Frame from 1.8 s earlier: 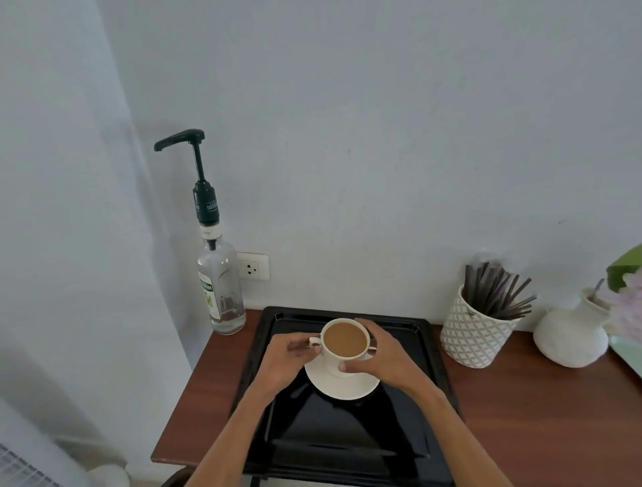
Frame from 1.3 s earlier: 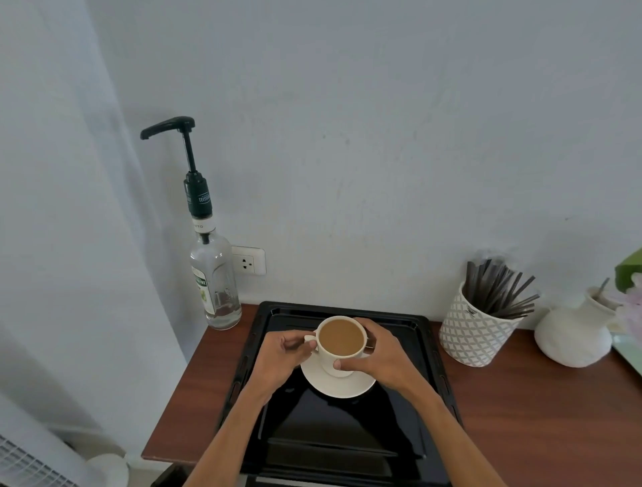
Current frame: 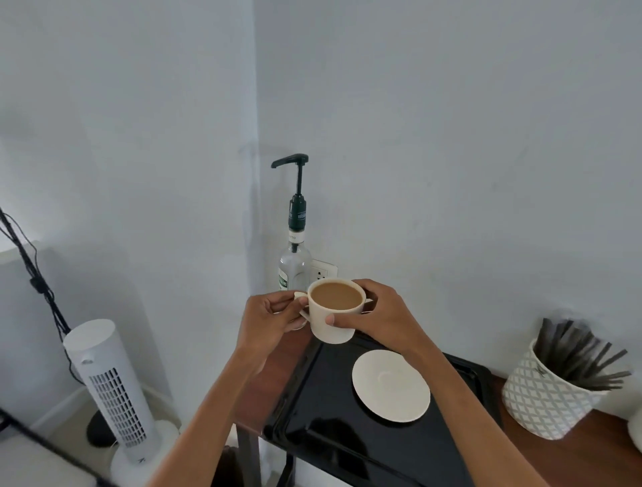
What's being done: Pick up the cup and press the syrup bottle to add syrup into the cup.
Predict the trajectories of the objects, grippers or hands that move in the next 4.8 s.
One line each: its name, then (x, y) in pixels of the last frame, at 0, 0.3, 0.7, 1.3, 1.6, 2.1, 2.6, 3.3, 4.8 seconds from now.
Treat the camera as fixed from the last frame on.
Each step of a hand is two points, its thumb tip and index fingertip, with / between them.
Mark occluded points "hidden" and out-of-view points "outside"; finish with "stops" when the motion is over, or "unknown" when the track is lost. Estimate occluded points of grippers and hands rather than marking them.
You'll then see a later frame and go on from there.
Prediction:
cream coffee cup: (335, 309) (302, 284) (274, 255) (248, 221) (251, 215) (254, 197) (257, 186) (252, 185) (252, 183)
left hand: (304, 299)/(310, 294) (273, 275)/(279, 269) (248, 246)/(253, 242) (223, 214)/(227, 210) (228, 208)/(233, 203) (232, 190)/(236, 185) (233, 178)/(237, 173) (228, 178)/(232, 172) (226, 175)/(232, 170)
right hand: (327, 320)/(339, 288) (291, 291)/(306, 263) (269, 264)/(283, 238) (314, 139)/(319, 159) (292, 135)/(290, 163) (287, 151)/(280, 176) (290, 153)/(279, 173) (292, 157)/(282, 178) (292, 151)/(282, 173)

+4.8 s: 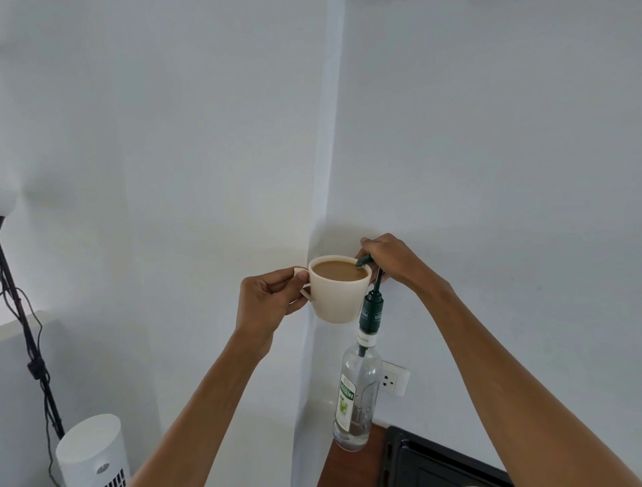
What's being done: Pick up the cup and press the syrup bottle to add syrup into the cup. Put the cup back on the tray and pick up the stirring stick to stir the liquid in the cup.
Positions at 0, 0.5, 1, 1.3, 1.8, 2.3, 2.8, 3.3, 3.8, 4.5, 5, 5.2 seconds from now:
cream coffee cup: (338, 288) (343, 288) (342, 288) (343, 288) (341, 291) (335, 284) (336, 285) (337, 291) (337, 301) (380, 354) (477, 442) (503, 470)
left hand: (303, 275)/(311, 270) (308, 275)/(315, 270) (306, 275)/(313, 270) (307, 275)/(315, 269) (307, 277)/(313, 273) (300, 272)/(308, 266) (303, 272)/(309, 267) (303, 277)/(310, 271) (303, 286)/(310, 281) (341, 339)/(349, 332) (432, 415)/(444, 414) (457, 442)/(465, 433)
right hand: (366, 242)/(354, 266) (367, 242)/(356, 268) (365, 244)/(360, 268) (364, 242)/(362, 268) (362, 237)/(355, 266) (365, 239)/(356, 265) (367, 241)/(358, 268) (366, 245)/(358, 271) (359, 229)/(354, 261) (446, 318)/(435, 311) (483, 475)/(489, 427) outside/(517, 453)

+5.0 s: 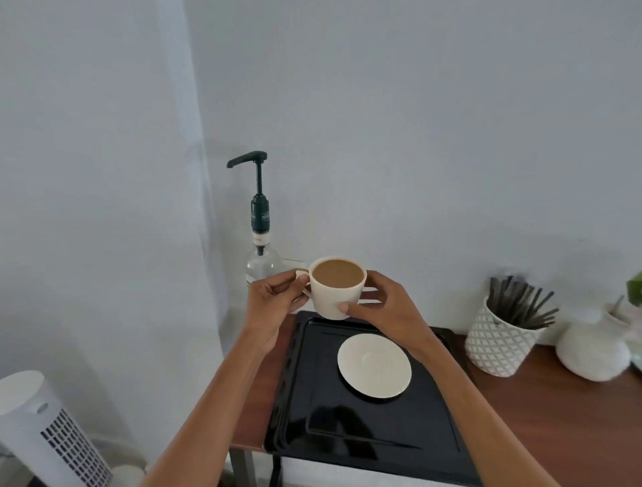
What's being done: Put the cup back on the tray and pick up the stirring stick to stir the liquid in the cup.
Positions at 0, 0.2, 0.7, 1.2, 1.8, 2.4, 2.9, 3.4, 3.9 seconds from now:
cream coffee cup: (336, 287) (357, 303) (377, 329) (378, 347) stops
brown stirring stick: hidden hidden hidden hidden hidden hidden (492, 293) (488, 266) (409, 308)
left hand: (306, 278)/(312, 273) (326, 293)/(332, 286) (351, 323)/(354, 315) (354, 342)/(358, 335) (356, 343)/(359, 337) (355, 343)/(357, 337) (356, 343)/(358, 335) (354, 346)/(357, 336) (350, 350)/(355, 337)
right hand: (339, 306)/(348, 277) (360, 321)/(368, 292) (380, 350)/(385, 317) (380, 370)/(386, 334) (381, 372)/(387, 337) (442, 335)/(445, 318) (483, 299)/(487, 303) (485, 259)/(483, 269) (415, 275)/(413, 285)

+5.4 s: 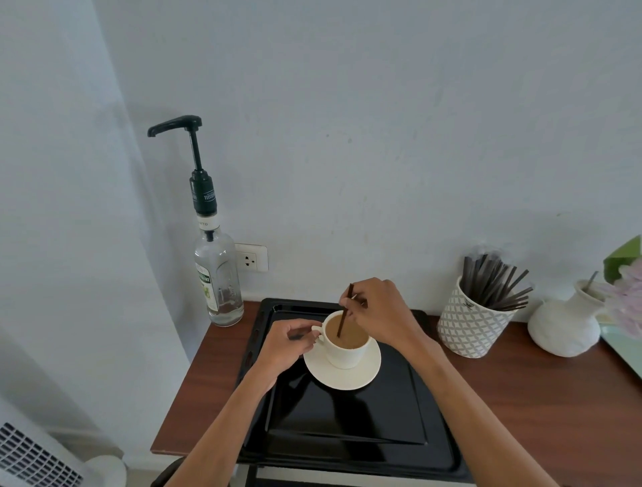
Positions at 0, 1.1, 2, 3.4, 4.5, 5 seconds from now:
brown stirring stick: (344, 312) (362, 314) (349, 298) (365, 316) stops
right hand: (345, 299)/(341, 307) (364, 300)/(359, 308) (351, 283)/(348, 289) (371, 301)/(366, 308) stops

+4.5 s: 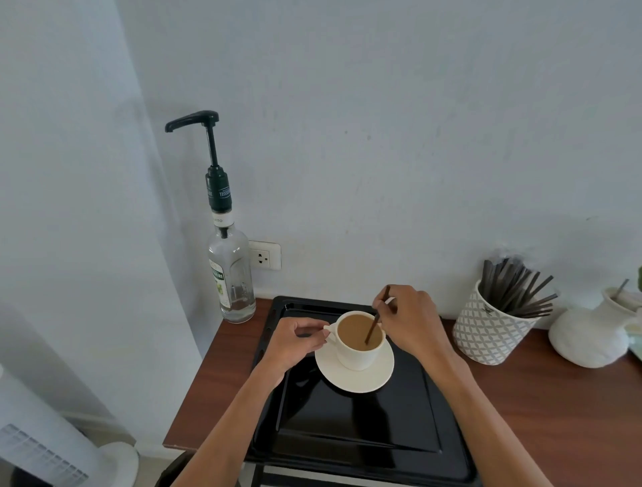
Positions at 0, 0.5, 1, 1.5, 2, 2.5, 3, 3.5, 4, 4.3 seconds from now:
brown stirring stick: (377, 317) (377, 318) (370, 317) (378, 316) (381, 317) (381, 315) (384, 316) (378, 307) (383, 300) (381, 310)
left hand: (329, 334)/(330, 326) (328, 334)/(330, 326) (328, 332)/(330, 325) (327, 333)/(329, 326) (328, 333)/(329, 326) (328, 333)/(330, 326) (328, 332)/(329, 326) (328, 333)/(329, 327) (312, 325)/(312, 320) (288, 337)/(286, 322)
right hand: (384, 303)/(376, 310) (387, 306)/(377, 311) (376, 302)/(370, 309) (384, 301)/(378, 307) (389, 304)/(382, 309) (388, 301)/(381, 307) (390, 302)/(384, 309) (383, 292)/(377, 298) (398, 289)/(389, 288) (404, 297)/(391, 295)

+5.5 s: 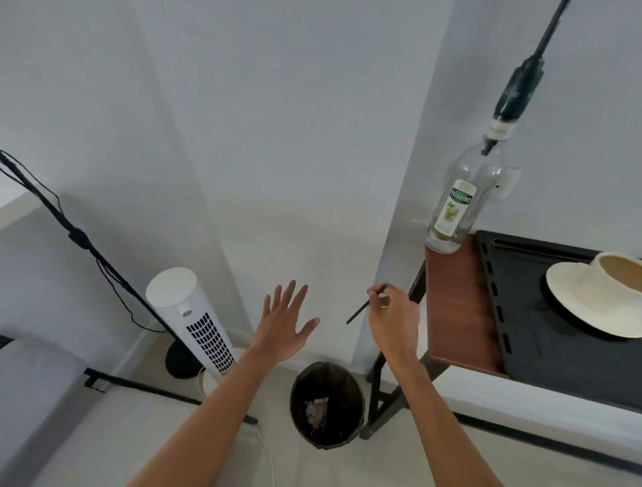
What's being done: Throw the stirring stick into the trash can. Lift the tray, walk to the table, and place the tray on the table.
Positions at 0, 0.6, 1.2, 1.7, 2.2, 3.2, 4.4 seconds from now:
brown stirring stick: (365, 305) (346, 356) (345, 379) hidden hidden hidden hidden
left hand: (317, 314)/(303, 281) (318, 333)/(316, 293) (319, 324)/(312, 291) (303, 320)/(313, 294) (293, 387)/(283, 358) (321, 335)/(300, 289) (537, 304)/(524, 270)
right hand: (375, 294)/(368, 292) (343, 352)/(341, 355) (345, 376)/(339, 381) (342, 381)/(347, 380) (324, 383)/(340, 377) (412, 325)/(431, 291) outside

